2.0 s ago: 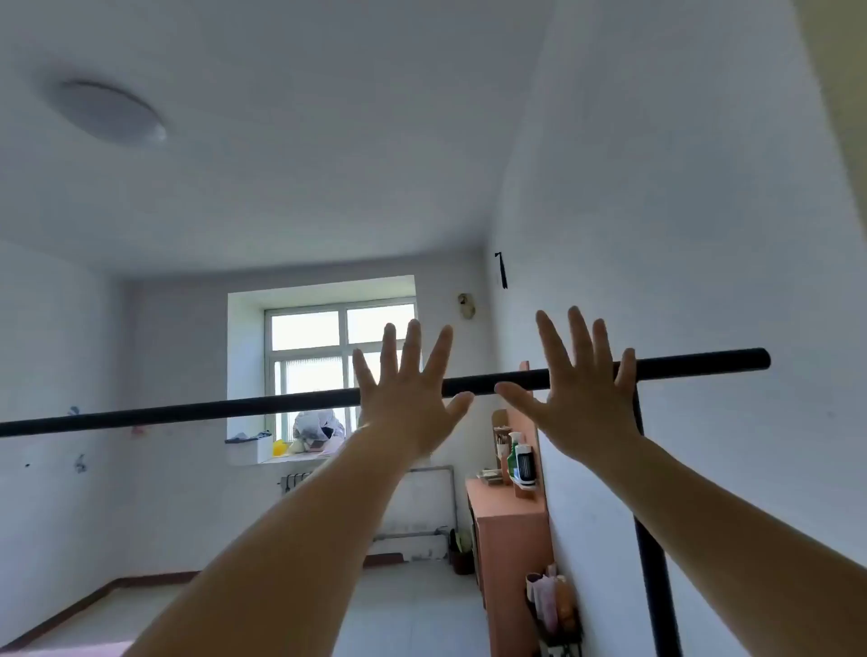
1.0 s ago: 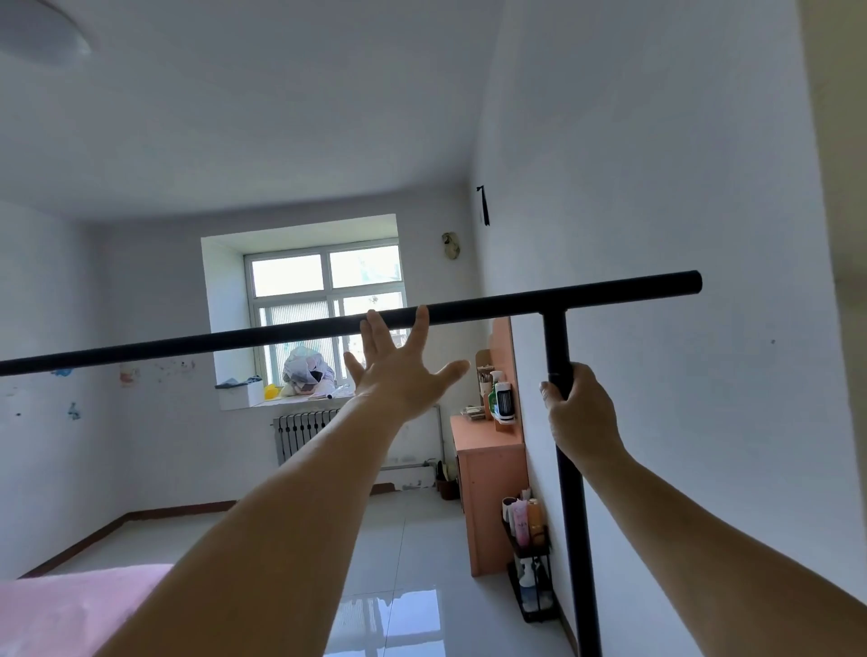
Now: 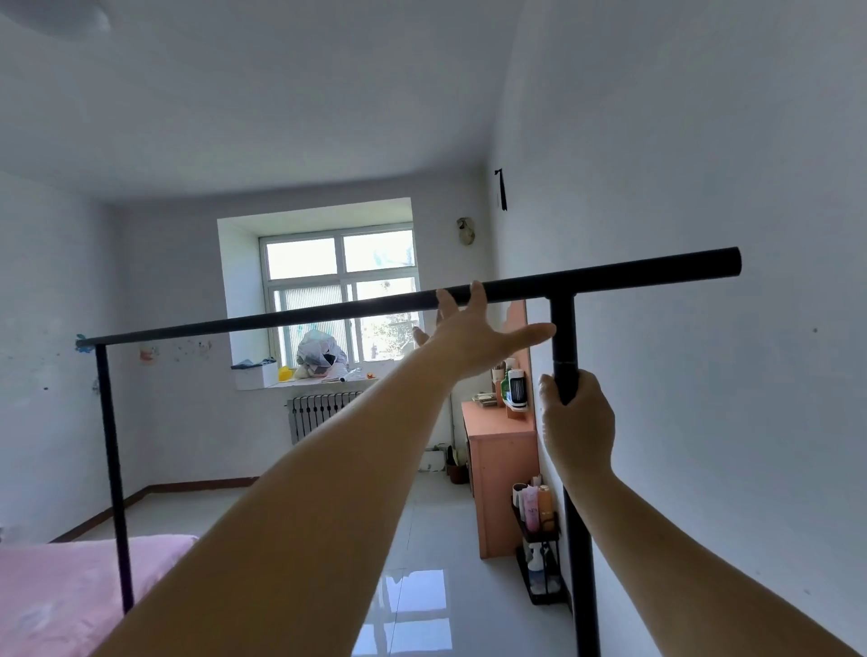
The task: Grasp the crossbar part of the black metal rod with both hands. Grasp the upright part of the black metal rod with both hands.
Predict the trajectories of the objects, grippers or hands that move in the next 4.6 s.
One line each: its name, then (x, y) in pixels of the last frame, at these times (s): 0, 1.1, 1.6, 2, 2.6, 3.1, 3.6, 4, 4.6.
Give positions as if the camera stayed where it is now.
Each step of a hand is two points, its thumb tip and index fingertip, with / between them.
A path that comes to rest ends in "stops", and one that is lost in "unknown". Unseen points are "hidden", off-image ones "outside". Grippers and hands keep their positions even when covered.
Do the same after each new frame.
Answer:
black metal clothes rack: (565, 350) (514, 374) (464, 369) (444, 366) (442, 359) (443, 359) (436, 356) (436, 354) (449, 348)
left hand: (543, 331)/(476, 281) (521, 333)/(481, 288) (475, 334)/(447, 304) (458, 333)/(437, 304) (445, 329)/(430, 305) (443, 328)/(433, 307) (437, 328)/(429, 307) (441, 331)/(432, 313) (450, 326)/(440, 312)
right hand: (545, 372)/(556, 374) (483, 407)/(492, 425) (450, 395)/(454, 405) (437, 383)/(441, 391) (426, 383)/(434, 381) (436, 422)/(431, 421) (430, 410)/(427, 410) (432, 404)/(428, 404) (443, 394)/(441, 393)

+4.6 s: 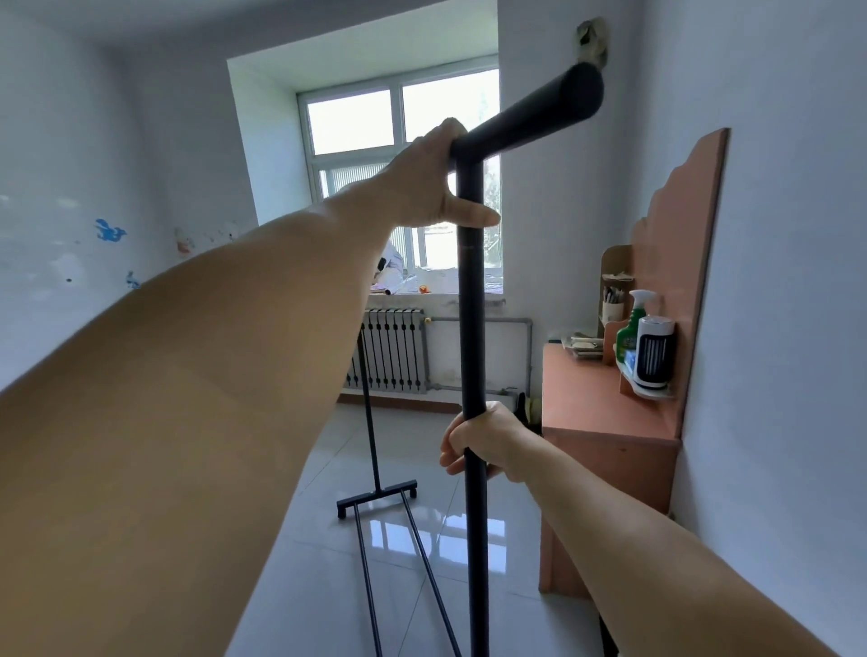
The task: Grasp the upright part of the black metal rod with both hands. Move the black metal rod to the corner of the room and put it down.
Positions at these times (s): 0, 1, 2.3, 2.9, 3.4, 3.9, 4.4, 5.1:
black metal clothes rack: (471, 314) (540, 331) (436, 286) (397, 278) (378, 270) (360, 266) (343, 262) (321, 259)
left hand: (492, 220)/(463, 165) (588, 212)/(534, 142) (447, 220)/(425, 186) (402, 224)/(385, 192) (383, 225)/(366, 199) (364, 225)/(348, 203) (347, 226)/(332, 207) (324, 227)/(309, 211)
right hand: (452, 448)/(443, 447) (501, 455)/(509, 456) (426, 355)/(431, 361) (392, 336)/(395, 340) (373, 322)/(377, 322) (358, 312)/(364, 311) (342, 305)/(346, 303) (319, 295)/(323, 294)

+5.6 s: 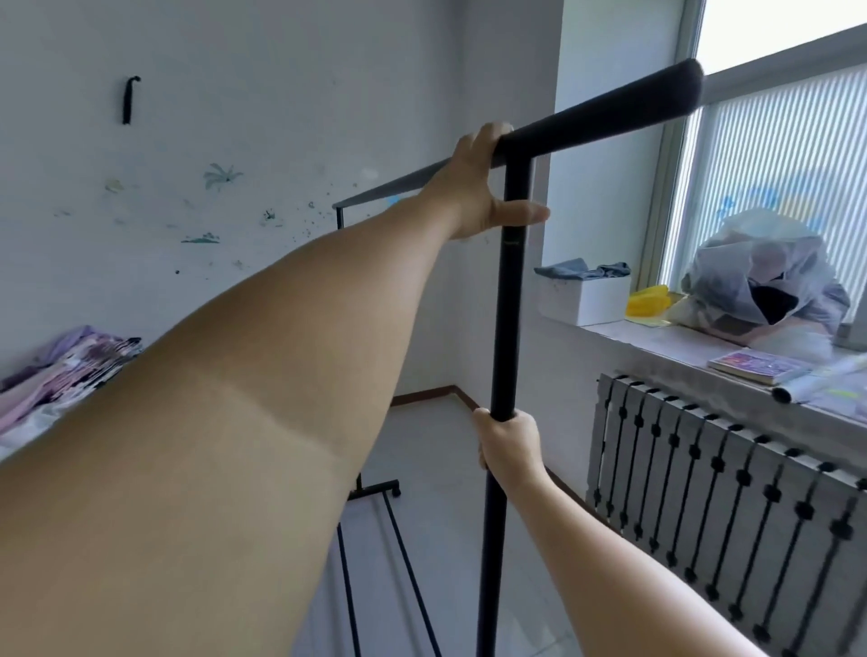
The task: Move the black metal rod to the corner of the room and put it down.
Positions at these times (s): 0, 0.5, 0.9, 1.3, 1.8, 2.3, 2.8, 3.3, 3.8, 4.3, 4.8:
black metal clothes rack: (508, 318) (471, 290) (453, 278) (432, 267) (408, 262) (410, 258) (435, 260) (450, 265) (458, 253) (468, 279) (477, 276)
left hand: (545, 209)/(511, 143) (489, 222)/(469, 166) (463, 230)/(437, 176) (442, 227)/(415, 186) (416, 227)/(391, 193) (417, 224)/(392, 196) (437, 234)/(435, 231) (455, 247)/(450, 244) (462, 266)/(458, 264) (471, 264)/(467, 263) (481, 259)/(476, 258)
right hand: (480, 420)/(490, 428) (455, 360)/(459, 366) (442, 334)/(445, 337) (423, 314)/(426, 316) (404, 312)/(405, 308) (406, 305)/(409, 300) (431, 298)/(434, 291) (446, 291)/(448, 286) (456, 294)/(457, 289) (469, 302)/(469, 301) (480, 296)/(478, 295)

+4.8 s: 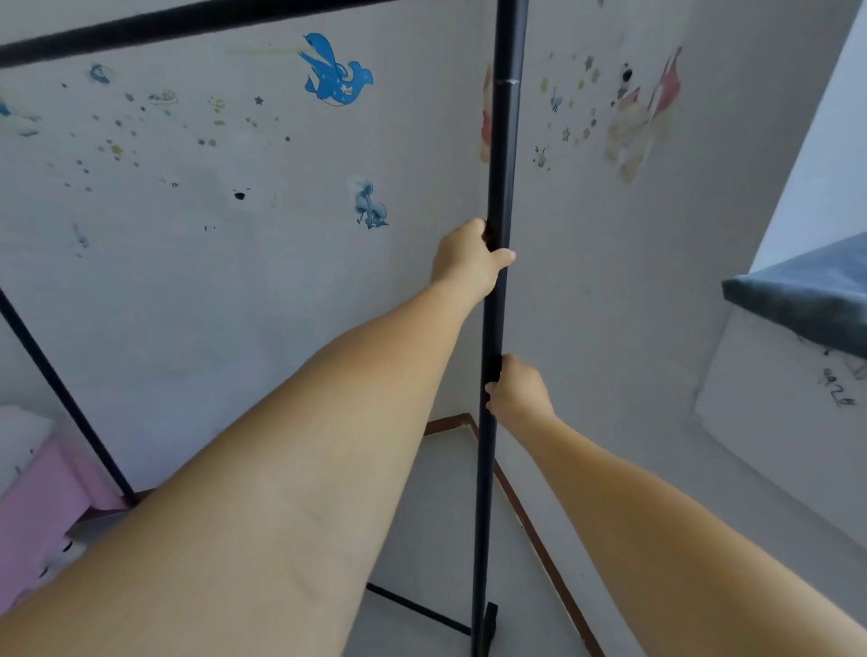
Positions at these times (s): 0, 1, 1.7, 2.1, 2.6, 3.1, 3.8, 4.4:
black metal clothes rack: (493, 312) (504, 256) (469, 234) (446, 226) (431, 217) (427, 213) stops
left hand: (509, 252)/(489, 243) (512, 205)/(504, 200) (474, 190)/(463, 186) (449, 186)/(440, 183) (431, 182)/(425, 179) (427, 181)/(421, 177) stops
right hand: (500, 384)/(494, 375) (507, 299)/(504, 293) (475, 264)/(471, 260) (452, 254)/(447, 251) (436, 249)/(433, 243) (432, 243)/(428, 238) (422, 234)/(418, 230) (428, 239)/(425, 240)

